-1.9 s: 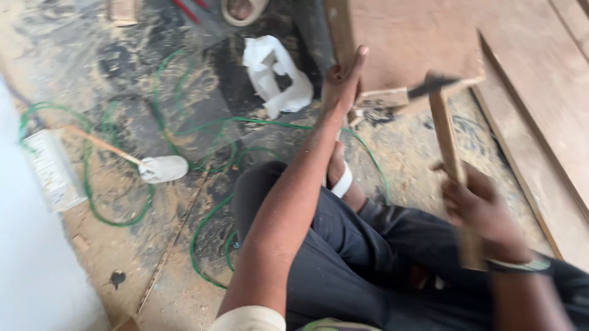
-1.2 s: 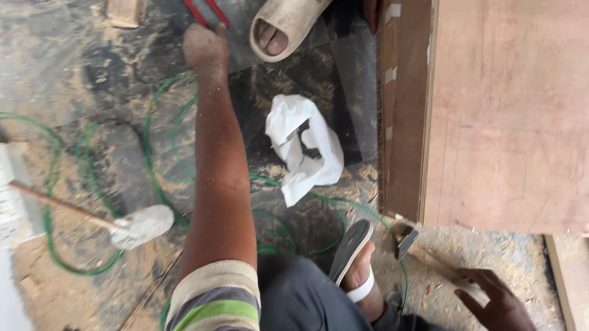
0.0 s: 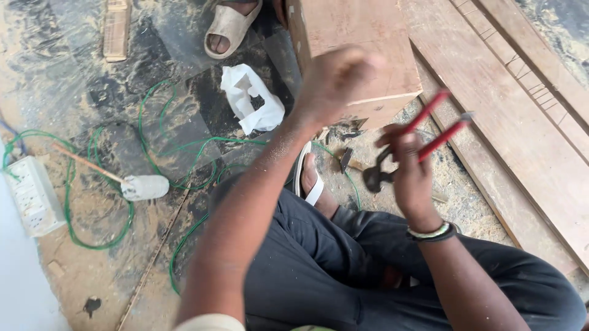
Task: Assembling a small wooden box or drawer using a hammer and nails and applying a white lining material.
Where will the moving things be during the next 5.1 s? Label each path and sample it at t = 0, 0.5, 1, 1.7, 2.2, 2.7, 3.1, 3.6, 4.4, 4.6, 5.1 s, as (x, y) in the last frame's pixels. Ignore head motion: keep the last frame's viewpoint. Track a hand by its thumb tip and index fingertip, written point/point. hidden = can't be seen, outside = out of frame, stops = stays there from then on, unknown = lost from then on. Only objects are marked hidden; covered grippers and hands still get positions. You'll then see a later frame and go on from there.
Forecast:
wooden-handled hammer: (387, 177) (387, 177) (387, 177) (387, 177) (387, 177) (389, 168) (390, 171) (384, 170) (362, 153) (357, 144) (328, 137)
red-handled pincers: (414, 143) (385, 71) (376, 74) (415, 111) (412, 157) (408, 152) stops
plywood box with white lining: (359, 46) (348, 54) (350, 55) (358, 56) (340, 69) stops
small metal nail: hidden hidden hidden hidden hidden hidden hidden (287, 79) (310, 91) (310, 90) hidden
left hand: (368, 65)/(373, 66) (326, 82)/(316, 95) (330, 83)/(318, 93) (307, 75)/(313, 99) (253, 111)/(251, 108) (254, 101)/(252, 105) (232, 89)/(232, 95) (295, 81)/(286, 81) (313, 91)/(313, 88) stops
right hand: (408, 134)/(386, 130) (391, 72)/(407, 41) (374, 64)/(391, 33) (396, 126)/(391, 118) (385, 169)/(397, 138) (383, 183)/(393, 173) (377, 179)/(387, 173) (379, 179)/(388, 177) (389, 166)/(389, 175) (389, 159)/(384, 167) (369, 152)/(364, 153)

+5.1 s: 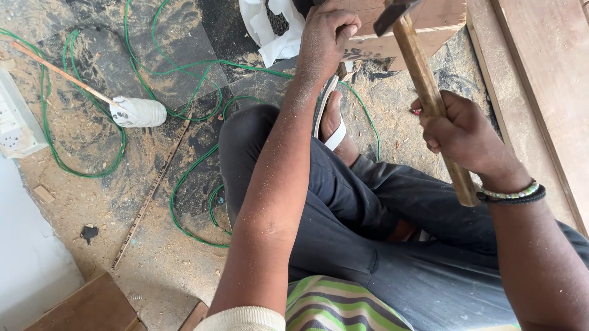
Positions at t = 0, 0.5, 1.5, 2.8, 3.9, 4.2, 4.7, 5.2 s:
wooden-handled hammer: (429, 97) (402, 86) (398, 94) (430, 89) (424, 58) (417, 65) (404, 81) (427, 65)
plywood box with white lining: (414, 20) (414, 20) (402, 19) (410, 37) (391, 16) (397, 14) (401, 10) (405, 3)
left hand: (358, 26)/(356, 21) (356, 29)/(353, 24) (349, 37)/(335, 9) (355, 41)/(335, 37) (352, 43)/(338, 14) (353, 43)/(339, 14) (349, 42)/(341, 23) (351, 44)/(342, 19)
right hand: (426, 116)/(416, 116) (405, 94)/(405, 99) (400, 101)/(400, 104) (417, 94)/(421, 99) (413, 83)/(416, 79) (408, 86)/(416, 83) (408, 92)/(419, 84) (417, 89)/(425, 86)

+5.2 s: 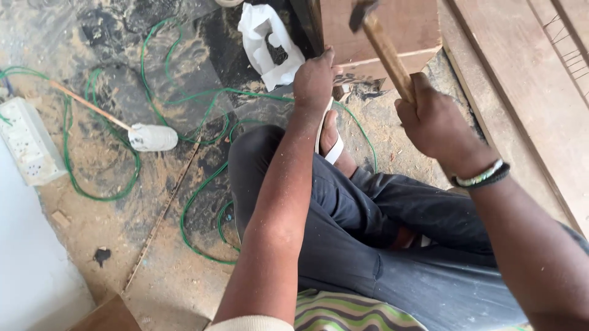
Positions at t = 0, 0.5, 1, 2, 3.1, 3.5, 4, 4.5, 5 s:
wooden-handled hammer: (403, 85) (400, 97) (398, 151) stops
plywood box with white lining: (382, 32) (379, 22) outside outside outside outside outside outside (373, 3)
left hand: (339, 69)/(329, 48) (341, 72)/(330, 51) (340, 41)/(326, 53) outside (346, 21)/(337, 15) (339, 28)/(319, 22) (335, 34)/(322, 27) (338, 36)/(316, 27) (304, 30)/(301, 42)
right hand: (400, 106)/(408, 103) (406, 118)/(411, 113) (395, 151)/(399, 133) (416, 50)/(381, 24) (401, 75)/(367, 73) (453, 86)/(438, 92) (419, 66)/(414, 60) (427, 56)/(406, 66) (399, 52)/(392, 63)

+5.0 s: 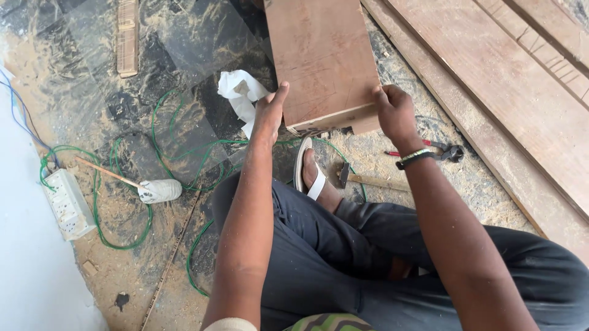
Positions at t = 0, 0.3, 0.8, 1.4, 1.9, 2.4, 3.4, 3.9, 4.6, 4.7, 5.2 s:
wooden-handled hammer: (391, 185) (391, 185) (392, 172) (398, 175) (393, 173) (399, 169) (398, 143) (417, 111) (413, 97) (412, 103) (400, 109)
plywood box with white lining: (324, 60) (336, 44) stops
small metal nail: hidden hidden hidden hidden hidden (309, 73) (356, 74) (351, 72) (358, 78) stops
left hand: (285, 84)/(288, 92) (259, 91)/(257, 90) (266, 92)/(264, 90) (249, 98)/(244, 98) (244, 100)/(232, 99) (312, 72)/(311, 72) (353, 77)/(352, 75) (352, 73)/(347, 73) (359, 79)/(358, 78) stops
right hand: (376, 88)/(374, 98) (401, 145)/(406, 150) (378, 183)/(385, 167) (376, 185)/(381, 166) (377, 182)/(379, 167) (386, 172)/(393, 169) (396, 153)/(403, 162) (425, 112)/(401, 125) (418, 124)/(413, 94) (419, 126)/(415, 109) (403, 126)/(404, 127)

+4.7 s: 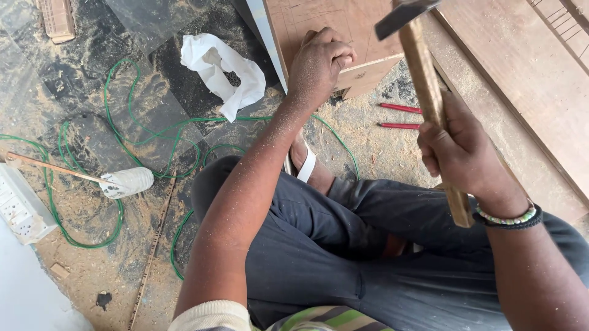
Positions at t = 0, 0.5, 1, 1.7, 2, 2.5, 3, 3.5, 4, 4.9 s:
wooden-handled hammer: (433, 106) (415, 113) (415, 113) (421, 101) (446, 91) (418, 113) (445, 82) (474, 77) (494, 62) (431, 82)
plywood box with white lining: (336, 32) (336, 32) (336, 32) (336, 32) (336, 32) (336, 32) (339, 44) (339, 45) (339, 44) (342, 42)
left hand: (352, 58)/(351, 56) (355, 60)/(352, 55) (354, 59)/(352, 56) (355, 58)/(352, 56) (354, 58)/(351, 55) (343, 60)/(329, 33) (306, 57)/(302, 62) (304, 54)/(301, 59) stops
right hand: (431, 125)/(424, 103) (412, 126)/(412, 125) (412, 127)/(412, 129) (418, 120)/(415, 121) (428, 114)/(427, 115) (409, 127)/(412, 130) (436, 105)/(432, 114) (450, 98)/(444, 94) (452, 106)/(450, 86) (423, 125)/(432, 101)

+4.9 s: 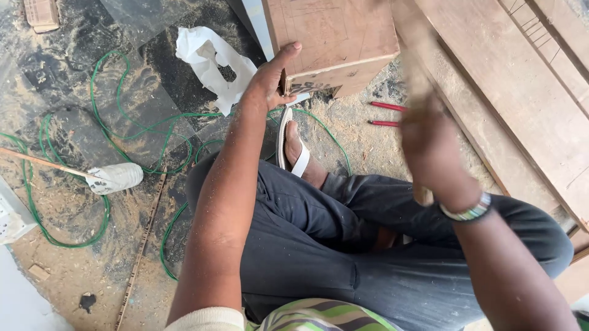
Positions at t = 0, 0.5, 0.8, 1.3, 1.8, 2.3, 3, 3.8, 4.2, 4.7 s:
wooden-handled hammer: (417, 78) (385, 107) (439, 60) (387, 111) (411, 95) (419, 140) (415, 157) stops
plywood box with white lining: (333, 37) (326, 35) (326, 34) (325, 31) (328, 32) (328, 16) outside outside (428, 2) outside
left hand: (294, 50)/(287, 59) (292, 49)/(291, 55) (293, 51)/(289, 57) (292, 50)/(289, 62) (293, 50)/(290, 55) (284, 50)/(284, 63) (295, 30)/(321, 39) (429, 20)/(414, 15) outside outside
right hand: (412, 117)/(419, 93) (385, 126)/(385, 115) (420, 105)/(417, 80) (386, 126)/(390, 114) (407, 112)/(411, 111) (430, 161)/(426, 138) (432, 44)/(411, 37) (479, 35)/(511, 15) (498, 41)/(512, 20) outside/(505, 5)

